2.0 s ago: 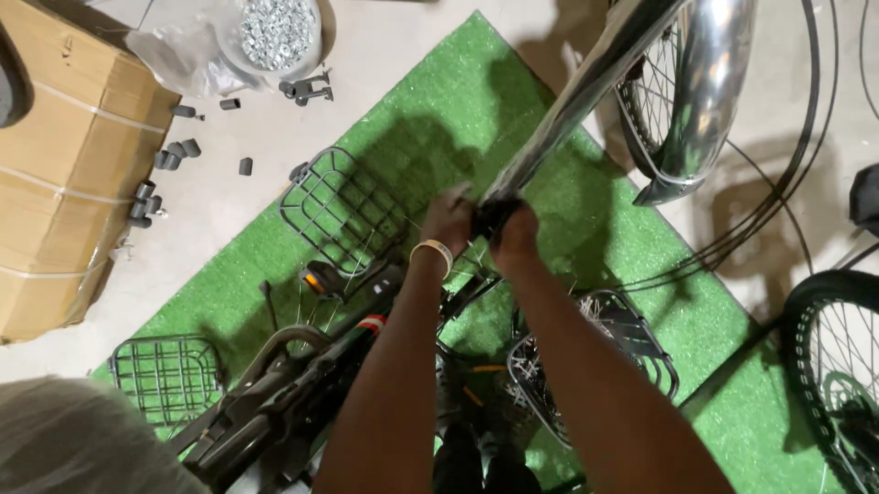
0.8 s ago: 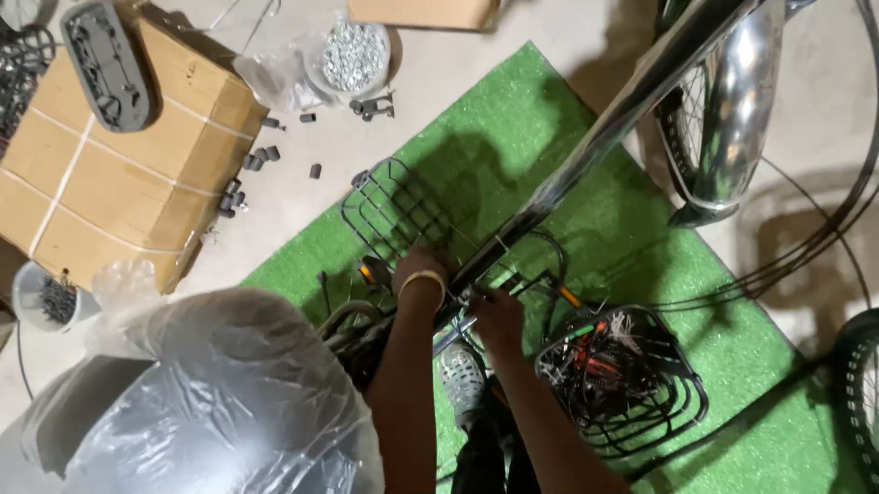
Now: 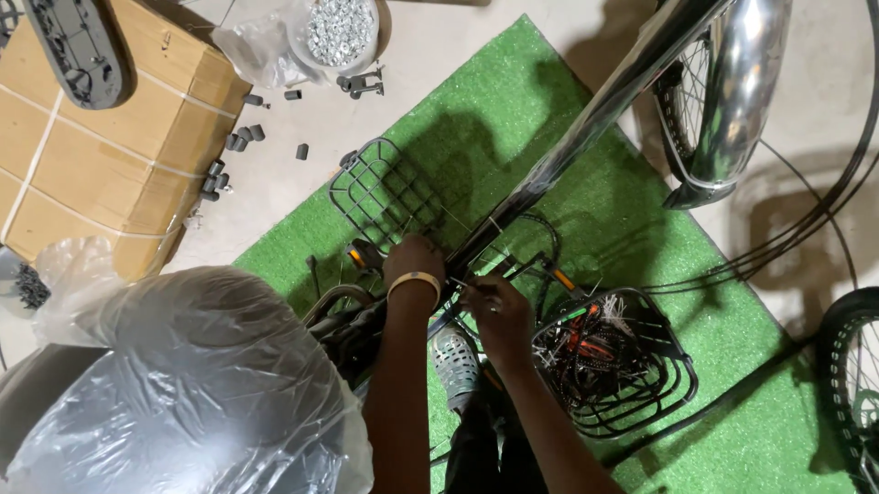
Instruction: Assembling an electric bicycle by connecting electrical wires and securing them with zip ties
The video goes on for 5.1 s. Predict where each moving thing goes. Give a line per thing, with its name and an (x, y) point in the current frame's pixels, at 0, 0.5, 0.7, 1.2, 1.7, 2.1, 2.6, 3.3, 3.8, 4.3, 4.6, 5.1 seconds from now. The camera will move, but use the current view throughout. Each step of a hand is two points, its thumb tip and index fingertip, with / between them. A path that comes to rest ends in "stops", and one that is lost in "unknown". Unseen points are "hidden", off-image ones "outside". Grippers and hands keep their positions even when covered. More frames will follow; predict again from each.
left hand: (430, 250)/(426, 257) (433, 258)/(444, 257) (431, 258)/(443, 255) (440, 264)/(440, 259) stops
right hand: (468, 288)/(468, 281) (453, 275)/(456, 262) (456, 280)/(462, 268) (461, 290)/(462, 286) (463, 292)/(463, 292) (462, 292)/(463, 292) (460, 291)/(464, 293) (463, 292)/(465, 293) (465, 293)/(467, 293) (466, 292)/(468, 293) (466, 293)/(467, 294) (459, 285)/(462, 282)

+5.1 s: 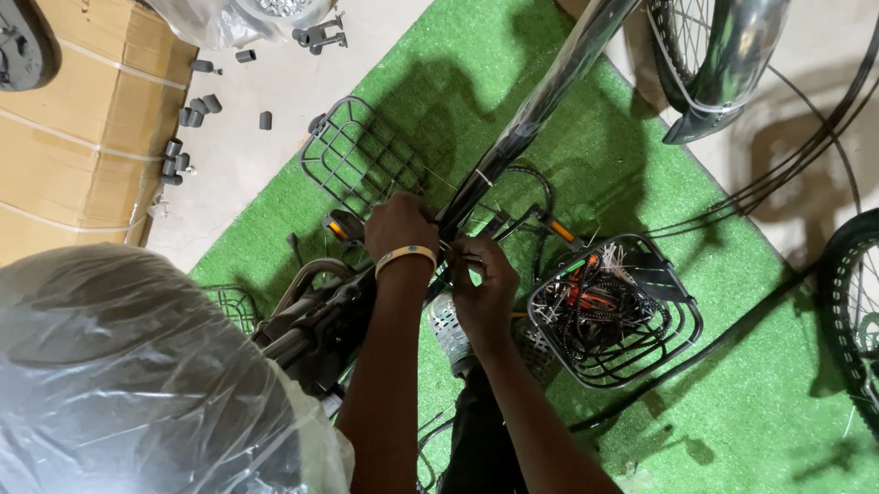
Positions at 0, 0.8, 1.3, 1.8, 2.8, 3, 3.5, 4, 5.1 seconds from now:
left hand: (423, 228)/(427, 223) (428, 225)/(428, 219) (422, 227)/(425, 222) (402, 221)/(400, 225) (396, 214)/(399, 226) (399, 213)/(403, 227) (404, 210)/(397, 222) (397, 210)/(393, 221) (421, 254)/(421, 254)
right hand: (448, 249)/(451, 245) (436, 246)/(448, 239) (462, 252)/(468, 243) (458, 266)/(473, 255) (444, 259)/(439, 262) (449, 230)/(431, 227) (449, 240)/(439, 229) (425, 222)/(420, 219) (447, 233)/(436, 236)

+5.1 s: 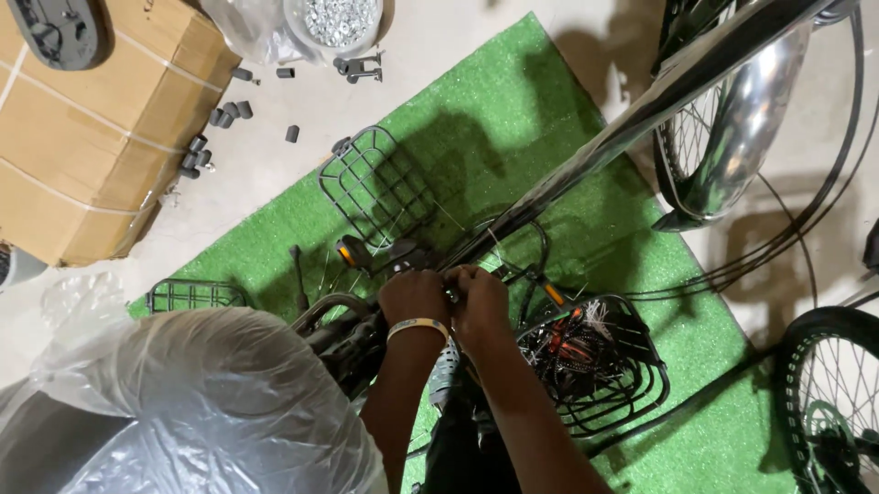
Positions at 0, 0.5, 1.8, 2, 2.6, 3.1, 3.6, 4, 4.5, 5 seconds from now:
yellow-handled cutting pliers: hidden (487, 370) (487, 370) (487, 370) (487, 370) (474, 348) (460, 368) (469, 386) (508, 369) (468, 338)
white zip tie: hidden (451, 283) (431, 279) stops
left hand: (428, 290)/(428, 290) (426, 277)/(424, 277) (459, 326)/(469, 322) (471, 354)/(475, 352) (511, 354)/(509, 342) (455, 372)/(455, 363) (442, 372)/(445, 372) (457, 400)/(466, 383) (488, 376)/(503, 364) (463, 321)/(448, 315)
right hand: (453, 273)/(443, 275) (501, 289)/(500, 282) (480, 329)/(479, 321) (485, 343)/(482, 335) (532, 373)/(528, 370) (475, 370)/(485, 351) (464, 383)/(469, 375) (481, 383)/(507, 363) (484, 419)/(507, 351) (474, 354)/(467, 338)

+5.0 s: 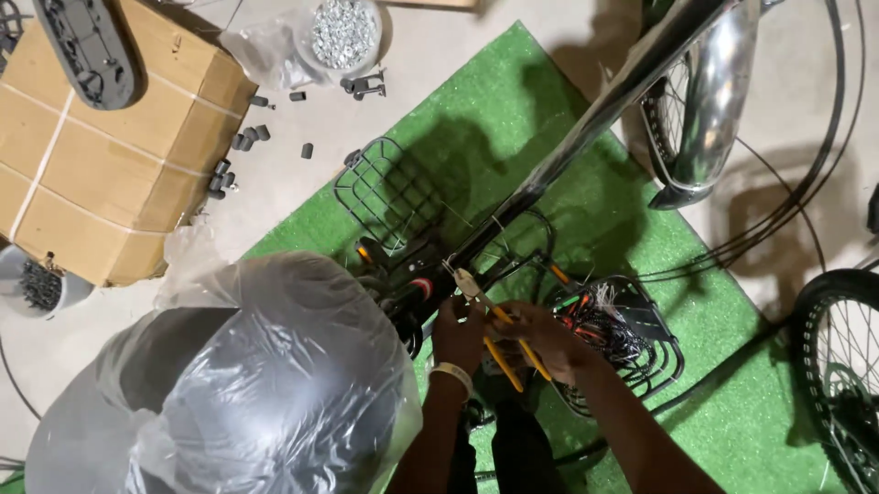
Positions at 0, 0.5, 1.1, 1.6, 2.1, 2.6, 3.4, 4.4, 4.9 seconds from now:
yellow-handled cutting pliers: (486, 316) (483, 295) (476, 300) (472, 301) (521, 362) (482, 292) stops
left hand: (480, 299)/(466, 297) (465, 286)/(462, 292) (474, 277)/(467, 279) (465, 289)/(463, 285) (473, 278)/(450, 253) (488, 307)/(455, 278) (429, 427)/(408, 375) outside outside
right hand: (492, 323)/(484, 311) (487, 297)/(477, 299) (475, 296)/(467, 297) (470, 296)/(469, 297) (520, 341)/(516, 346) (529, 337)/(525, 339) (478, 418)/(473, 375) outside outside

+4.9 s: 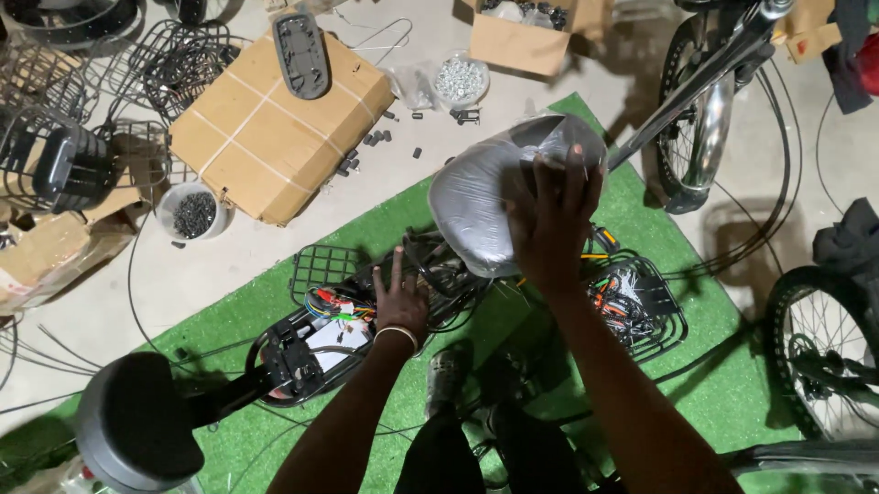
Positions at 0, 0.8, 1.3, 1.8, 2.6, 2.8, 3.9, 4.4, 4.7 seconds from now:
left hand: (423, 297)/(419, 295) (422, 300)/(424, 294) (422, 303)/(422, 291) (414, 309)/(411, 295) (492, 305)/(460, 287) (498, 300)/(464, 285) (502, 310)/(490, 301) (491, 305)/(484, 309) (470, 301)/(470, 303)
right hand: (506, 204)/(538, 159) (531, 257)/(546, 236) (493, 289)/(496, 288) (493, 289)/(497, 302) (529, 275)/(529, 267) (533, 273)/(531, 267) (517, 280)/(523, 281) (521, 308)/(514, 296) (499, 288)/(504, 289)

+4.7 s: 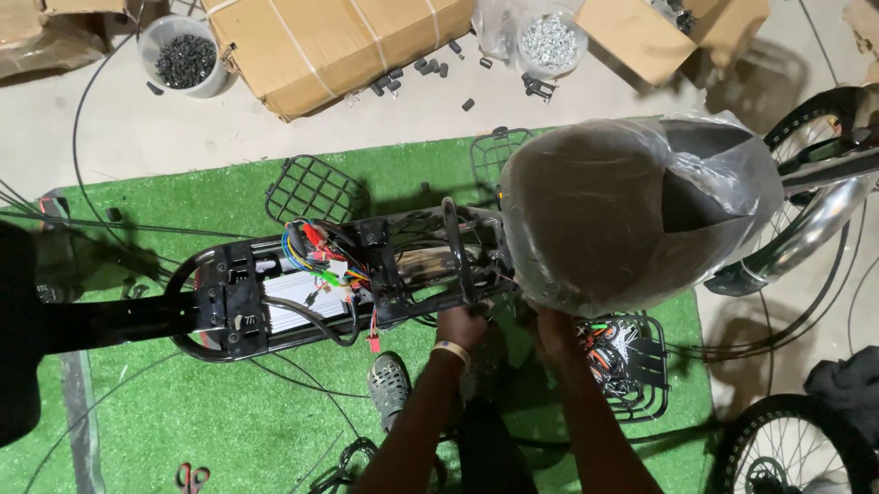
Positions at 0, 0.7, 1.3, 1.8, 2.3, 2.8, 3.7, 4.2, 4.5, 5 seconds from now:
silver controller with multicolored wire bundle: (319, 269) (319, 269) (319, 269) (319, 269) (319, 269) (312, 278) (351, 263) stops
left hand: (485, 305)/(482, 305) (461, 268)/(463, 275) (462, 282)/(465, 278) (439, 315)/(440, 311) (386, 330)/(365, 293) (318, 326)/(297, 328) (325, 322)/(292, 262) (305, 329)/(260, 273) (318, 319)/(262, 270) (306, 317)/(255, 251)
right hand: (519, 301)/(522, 303) (522, 306)/(527, 299) (481, 266)/(484, 250) (474, 272)/(475, 260) (491, 273)/(488, 280) (503, 317)/(507, 310) (382, 265)/(377, 267) (397, 254)/(392, 244) (416, 251)/(426, 243) (401, 254)/(409, 249)

